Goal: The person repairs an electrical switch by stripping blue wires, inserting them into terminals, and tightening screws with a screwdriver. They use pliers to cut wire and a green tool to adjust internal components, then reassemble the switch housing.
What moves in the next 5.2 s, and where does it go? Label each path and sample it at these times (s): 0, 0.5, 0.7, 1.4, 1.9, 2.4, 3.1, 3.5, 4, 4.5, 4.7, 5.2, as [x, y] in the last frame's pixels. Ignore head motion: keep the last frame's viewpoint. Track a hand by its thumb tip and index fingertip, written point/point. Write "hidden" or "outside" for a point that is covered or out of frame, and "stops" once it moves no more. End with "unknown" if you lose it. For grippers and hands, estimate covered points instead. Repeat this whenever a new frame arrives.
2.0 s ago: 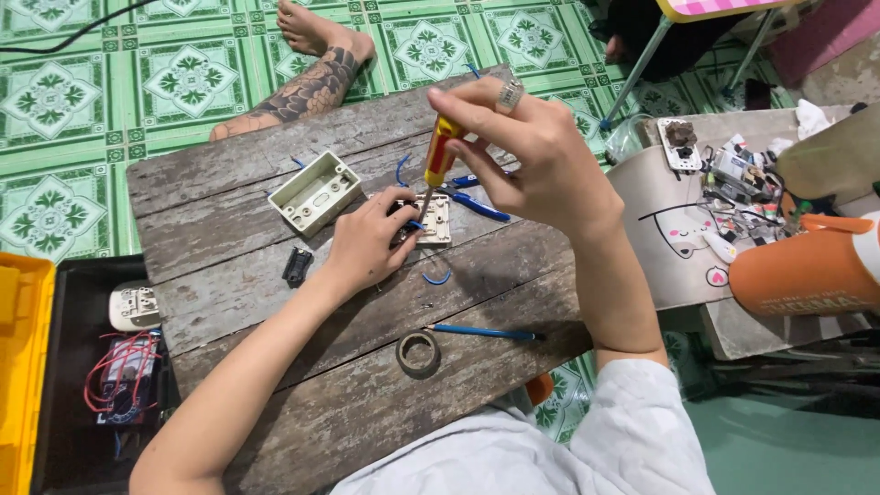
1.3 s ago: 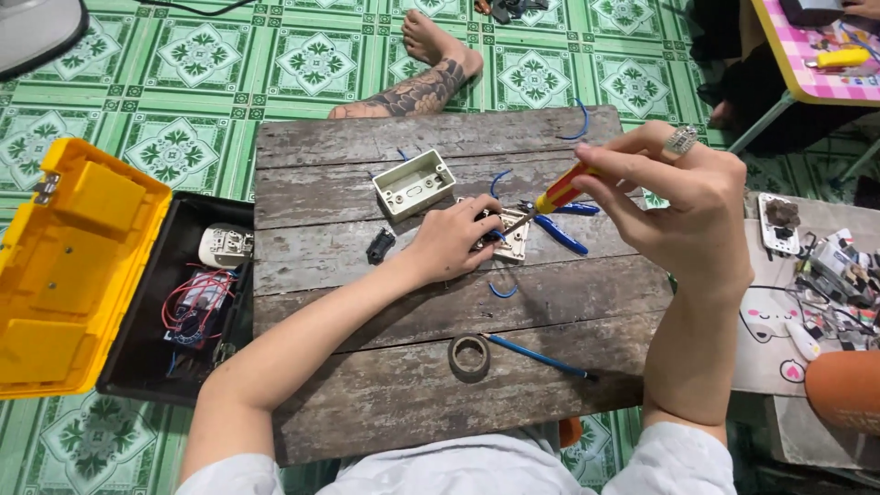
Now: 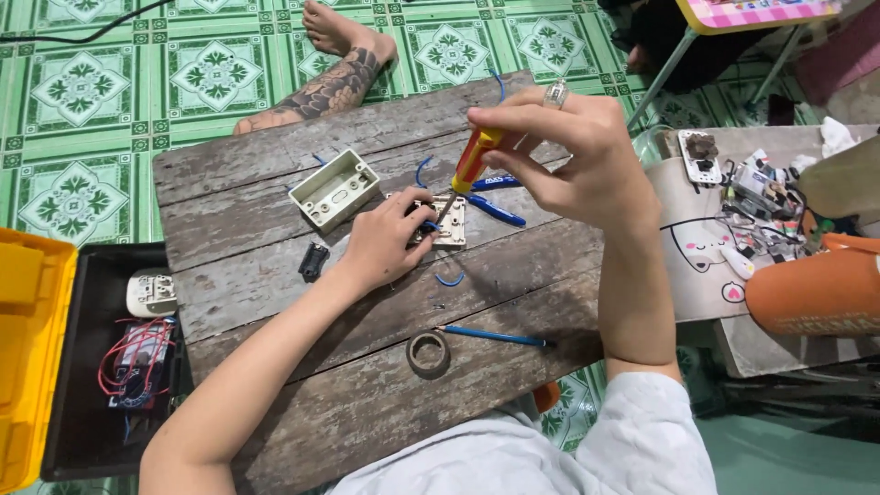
yellow and orange-red screwdriver: [469, 165] [455, 178] [465, 163] [542, 125] [543, 126] [544, 142] [597, 217] [606, 208] [609, 201] outside outside [337, 24]
white switch plate with blue wires: [440, 220] [439, 224] [442, 223] [441, 220] [441, 220] [433, 221] [422, 219] stops
low wooden plank table: [392, 272] [392, 272] [392, 272] [392, 272] [392, 272] [392, 272] [400, 286] [392, 269] [388, 273] [392, 248] stops
left hand: [433, 231]/[429, 219] [428, 233]/[425, 220] [429, 231]/[426, 219] [433, 235]/[429, 222] [434, 234]/[429, 226] [428, 238]/[429, 209] [229, 361]/[193, 338] [225, 342]/[184, 318] [230, 330]/[175, 295] [319, 64]/outside outside outside
right hand: [485, 164]/[471, 118] [464, 174]/[461, 131] [472, 145]/[481, 103] [555, 116]/[583, 83] [555, 118]/[582, 89] [548, 125]/[561, 98] [598, 208]/[580, 180] [611, 199]/[595, 158] [616, 189]/[605, 156] outside outside [360, 65]/[352, 42]

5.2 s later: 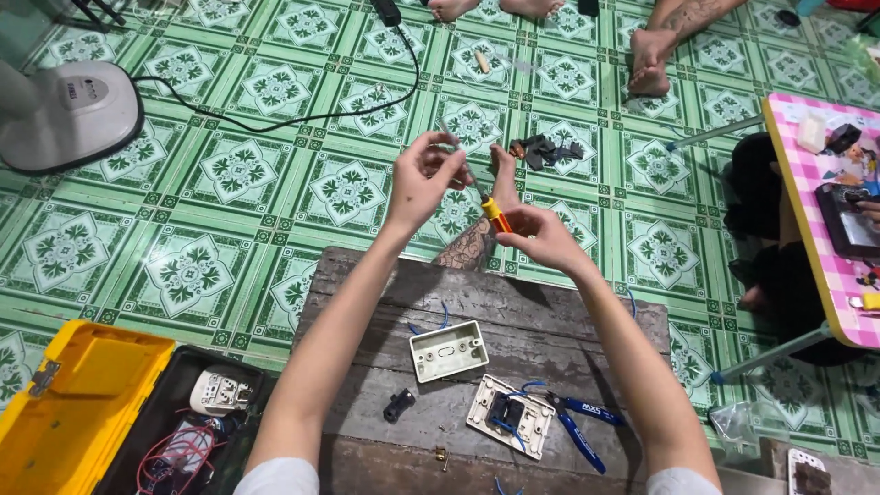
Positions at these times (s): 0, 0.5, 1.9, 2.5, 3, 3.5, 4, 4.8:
yellow and orange-red screwdriver: [494, 212] [496, 197] [548, 246] [530, 236] [448, 242] [475, 141] hidden hidden
left hand: [462, 151]/[461, 139] [482, 207]/[492, 175] [309, 353]/[307, 337] [281, 360]/[277, 361] [283, 295]/[298, 298] [308, 270]/[318, 271] [320, 211]/[330, 202] [269, 288]/[224, 269]
right hand: [498, 241]/[498, 217] [492, 214]/[487, 186] [538, 230]/[530, 218] [531, 210]/[518, 210] [449, 216]/[486, 141] [495, 139]/[515, 140] [534, 188]/[552, 178] [530, 249]/[533, 233]

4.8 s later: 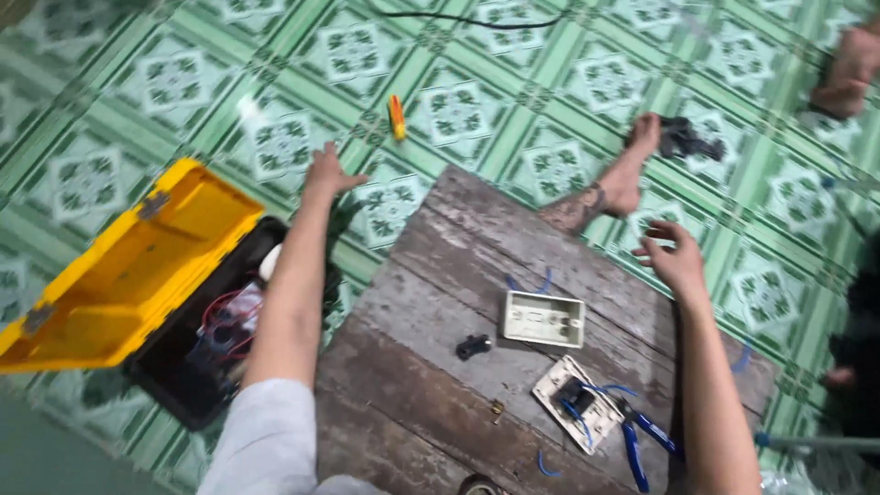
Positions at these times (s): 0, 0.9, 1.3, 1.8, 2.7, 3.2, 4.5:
large yellow screwdriver with red stripe: [397, 120] hidden hidden [674, 456] [770, 388] [809, 425] [752, 411]
white switch plate with blue wires: [577, 404] [577, 404] [577, 404] [577, 404] [577, 404] [577, 404] [617, 385]
small green screwdriver: hidden hidden hidden hidden [434, 201] hidden [580, 488]
low wooden plank table: [523, 412] [523, 412] [523, 412] [523, 412] [556, 395] [597, 467] [597, 467]
left hand: [365, 180]/[328, 146] [298, 246]/[283, 235] [326, 145]/[319, 117] outside [443, 190]/[411, 190] [485, 249]/[493, 238] [607, 401]/[645, 377]
right hand: [644, 239]/[653, 223] [684, 299]/[692, 281] [755, 397]/[776, 383] outside/[687, 480] [757, 416]/[790, 418] [772, 445]/[824, 450] [745, 442]/[734, 417]

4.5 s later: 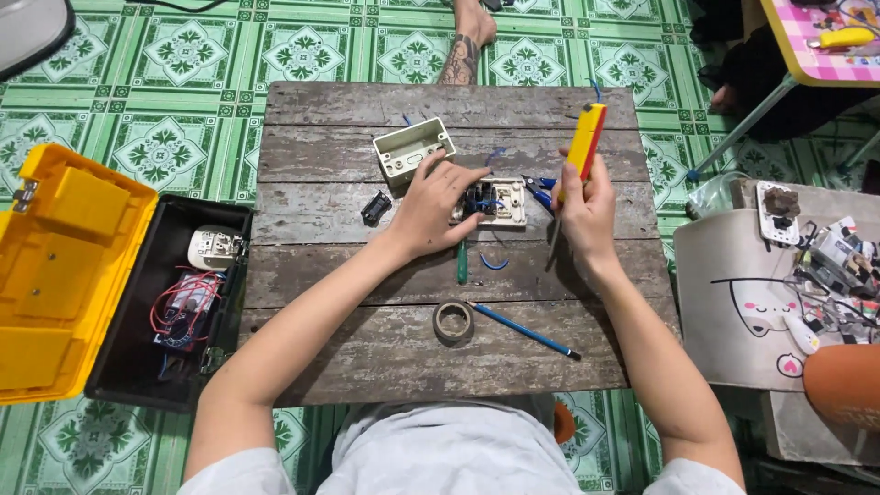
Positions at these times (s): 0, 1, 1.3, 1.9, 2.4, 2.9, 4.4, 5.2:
large yellow screwdriver with red stripe: [582, 148] [602, 167] [615, 151] [582, 136] [517, 174] [509, 178] [513, 174] [515, 173]
left hand: [479, 211]/[487, 169] [474, 219]/[487, 179] [480, 219]/[492, 186] [485, 215]/[486, 185] [478, 212]/[497, 192] [477, 202]/[498, 192] [476, 210]/[484, 208] [477, 202]/[486, 204]
right hand: [570, 161]/[559, 153] [568, 178]/[595, 152] [585, 164]/[615, 139] [564, 165]/[573, 143] [497, 225]/[521, 176] [491, 224]/[515, 173] stops

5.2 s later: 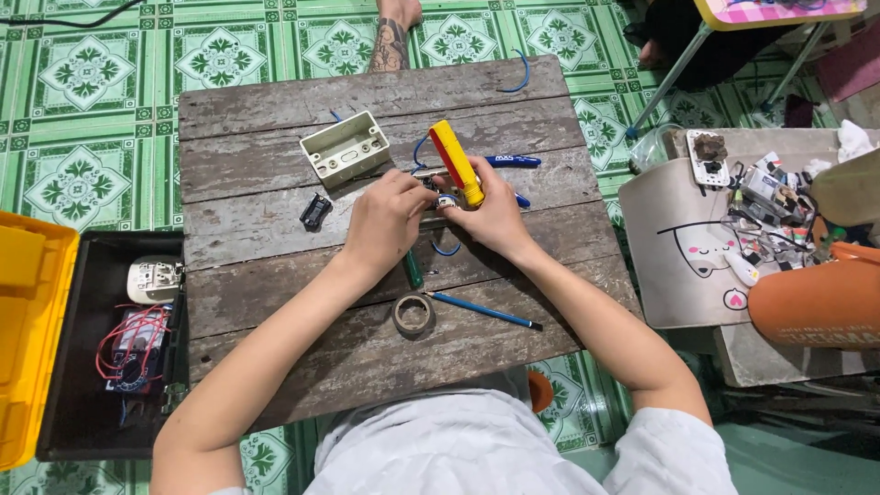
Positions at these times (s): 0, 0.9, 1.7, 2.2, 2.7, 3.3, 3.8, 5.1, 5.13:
large yellow screwdriver with red stripe: [457, 164] [459, 159] [510, 155] [482, 187] [456, 190] stops
white switch plate with blue wires: [435, 198] [433, 201] [426, 202] [434, 200] [365, 187] [321, 178] [372, 240] [381, 238] [381, 238]
small green screwdriver: [413, 268] [413, 268] [413, 268] [413, 268] [413, 268] [413, 268] [402, 272] [444, 243] [444, 243]
left hand: [423, 197]/[433, 198] [425, 209]/[429, 199] [397, 235]/[403, 229] [426, 230]/[433, 178] [378, 215]/[365, 170] [291, 196]/[295, 151] [377, 255]/[359, 224] [368, 240]/[375, 223] [368, 239]/[375, 223]
right hand: [440, 215]/[451, 161] [452, 183]/[459, 161] [511, 157]/[505, 153] [483, 196]/[498, 186] [465, 204]/[470, 198] [443, 233]/[440, 231] [404, 280]/[396, 289] [458, 254]/[457, 249] [455, 251]/[453, 243]

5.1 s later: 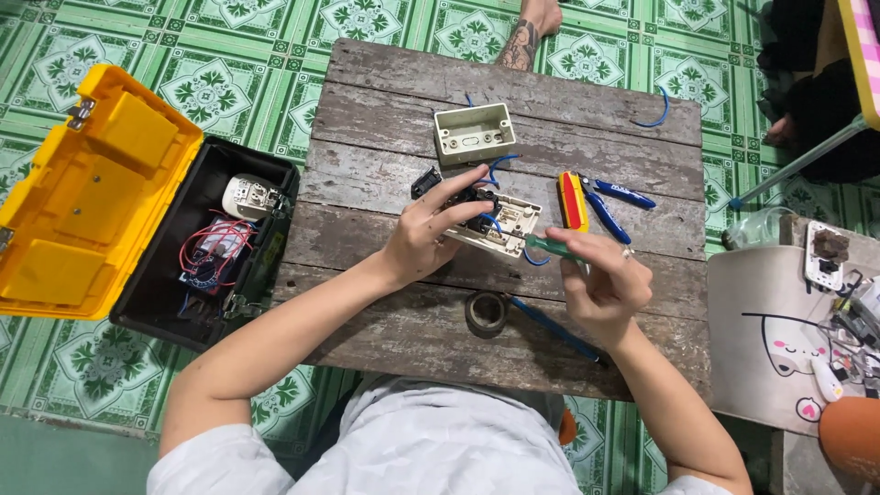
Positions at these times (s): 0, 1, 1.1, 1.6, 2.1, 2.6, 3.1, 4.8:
white switch plate with blue wires: [495, 223] [501, 217] [501, 215] [504, 218] [508, 219] [512, 212] [515, 210] [504, 197]
small green screwdriver: [545, 246] [533, 236] [534, 240] [533, 244] [562, 248] [572, 237] [571, 232] [560, 233]
left hand: [480, 220]/[496, 206] [474, 204]/[507, 203] [475, 204]/[509, 201] [479, 205]/[511, 205] [479, 207]/[515, 207] [492, 222]/[517, 198] [500, 238]/[518, 200] unknown
right hand: [562, 257]/[565, 249] [533, 237]/[526, 229] [532, 237]/[527, 227] [536, 243]/[526, 237] [535, 241]/[545, 204] [550, 226]/[557, 192] [545, 228]/[548, 195] [525, 156]/[525, 151]

